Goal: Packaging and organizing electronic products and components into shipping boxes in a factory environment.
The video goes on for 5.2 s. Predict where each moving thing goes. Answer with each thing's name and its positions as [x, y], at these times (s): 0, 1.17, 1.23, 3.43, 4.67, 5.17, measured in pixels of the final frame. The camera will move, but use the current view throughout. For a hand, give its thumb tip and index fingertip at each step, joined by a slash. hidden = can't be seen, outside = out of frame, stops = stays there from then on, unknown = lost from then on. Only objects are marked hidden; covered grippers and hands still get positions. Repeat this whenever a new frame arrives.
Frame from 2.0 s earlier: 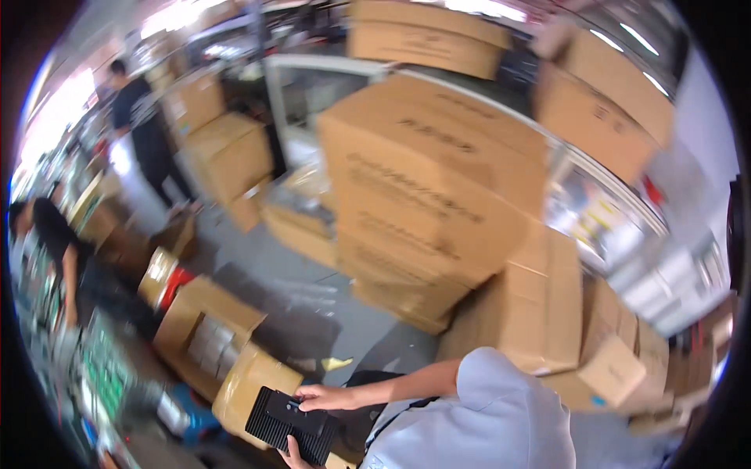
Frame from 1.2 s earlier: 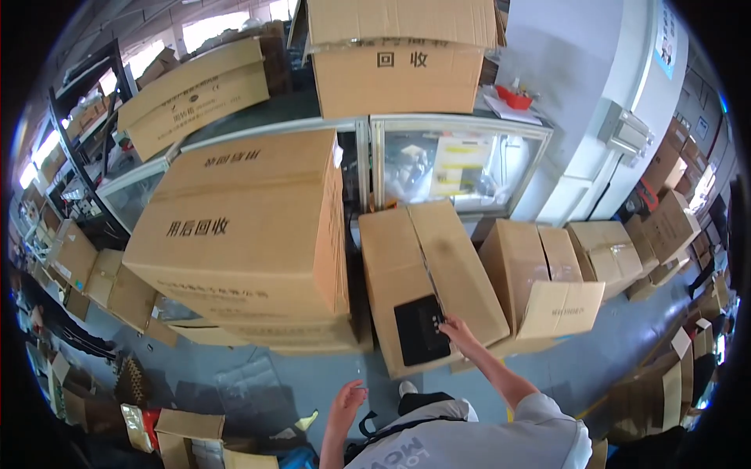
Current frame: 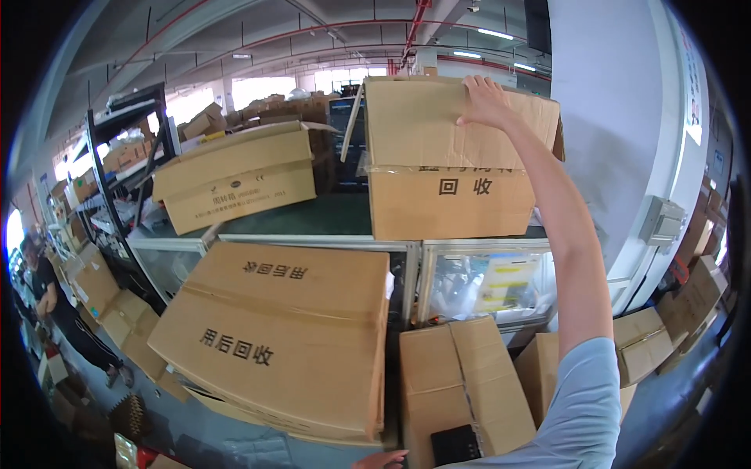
large open cardboard box: [458, 158] [476, 141] [472, 140] hidden [453, 199] [469, 151]
small cardboard box with open flaps: hidden [476, 123] [473, 127] [492, 384] [505, 381] [505, 381]
left hand: [398, 464]/[402, 449] [419, 189]/[420, 156] [416, 192]/[418, 160] unknown
right hand: [466, 125]/[467, 87] [491, 138]/[494, 102] [461, 133]/[468, 104] [459, 410]/[462, 404] [556, 312]/[562, 281] [528, 188]/[521, 149]

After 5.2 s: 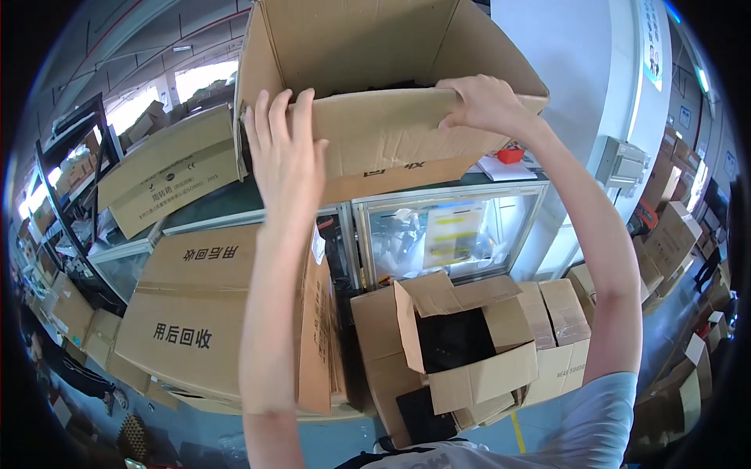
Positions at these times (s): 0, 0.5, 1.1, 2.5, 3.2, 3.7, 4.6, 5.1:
large open cardboard box: [381, 100] [389, 102] [407, 128] [529, 237] [502, 252] [503, 239] [502, 246] [502, 251]
black ribbed device casing: hidden [469, 277] [469, 277] [469, 277] [469, 277] [469, 277] [468, 289] [479, 293]
left hand: [321, 141]/[312, 95] [358, 193]/[397, 185] [372, 230]/[384, 222] [436, 270]/[484, 274] [410, 310]/[430, 290] [429, 301]/[429, 294] [416, 310]/[431, 295] [417, 308]/[428, 292]
right hand: [448, 128]/[437, 89] [462, 167]/[466, 153] [495, 246]/[487, 239] [501, 267]/[512, 261] [425, 331]/[437, 302] [493, 258]/[504, 236] [459, 268]/[469, 245] [467, 280]/[458, 271]

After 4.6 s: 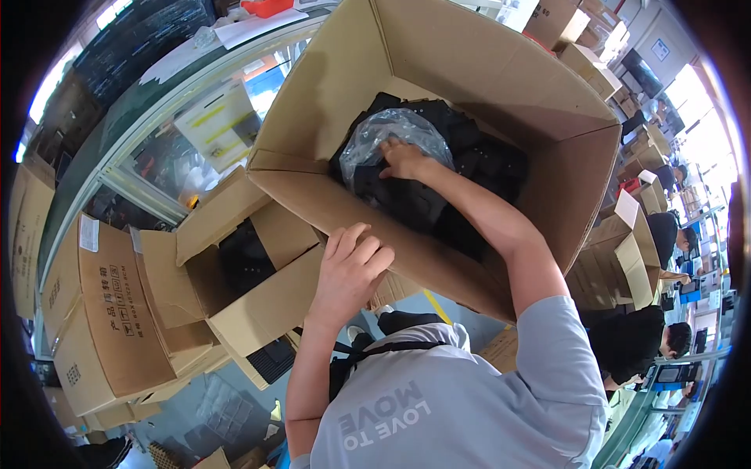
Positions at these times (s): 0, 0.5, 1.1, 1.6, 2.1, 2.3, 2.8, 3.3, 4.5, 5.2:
large open cardboard box: [434, 158] [437, 165] [449, 146] stops
black ribbed device casing: [397, 193] [412, 199] [390, 169] [380, 172] [438, 164] [379, 174] [386, 174] [401, 174] [422, 171] outside
left hand: [376, 269]/[388, 253] [377, 268]/[386, 254] [361, 252]/[364, 222] [378, 223]/[360, 198] [379, 217]/[361, 198] [367, 221]/[353, 202] [357, 218]/[350, 199] [362, 213]/[360, 198] [356, 202]/[364, 192] [374, 206]/[384, 207]
right hand: [382, 176]/[384, 147] [398, 193]/[383, 181] [431, 209]/[402, 200] [432, 240]/[413, 205] [388, 167]/[377, 154] [370, 187]/[359, 174] [387, 80]/[383, 82] [411, 160]/[410, 101] [445, 111]/[434, 93] [574, 17]/[559, 5]

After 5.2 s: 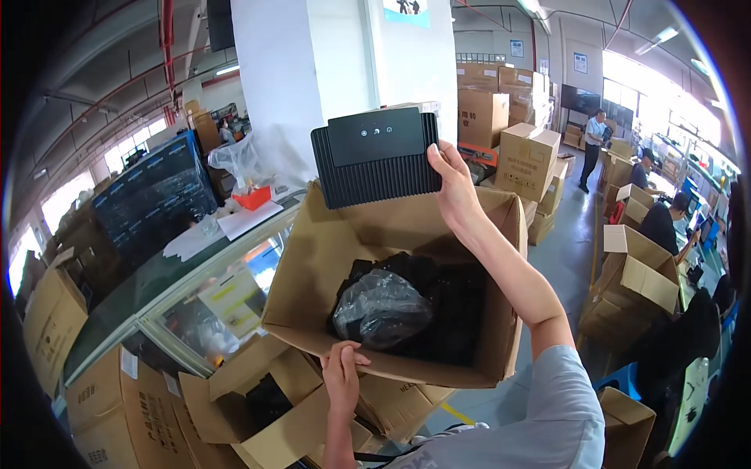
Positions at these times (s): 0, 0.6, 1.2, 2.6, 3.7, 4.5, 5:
large open cardboard box: [397, 287] [397, 296] [390, 292] [389, 284] [386, 296] stops
black ribbed device casing: [377, 157] [348, 188] [210, 291] [118, 424] stops
clear plastic bag: [381, 308] [381, 308] [381, 308] [381, 308] [368, 304] [379, 302] [366, 310]
black plastic cover panel: hidden hidden hidden hidden hidden [369, 327] [296, 272]
left hand: [347, 348]/[357, 347] [373, 352]/[371, 349] [388, 352]/[377, 354] [390, 378]/[379, 360] [384, 370]/[369, 345] [385, 368]/[371, 347] [384, 369]/[373, 351]
right hand: [433, 148]/[424, 143] [388, 161]/[382, 155] [218, 262]/[214, 252] [241, 363]/[240, 365] [366, 310]/[361, 311] [391, 335]/[369, 310] [305, 285]/[297, 276]

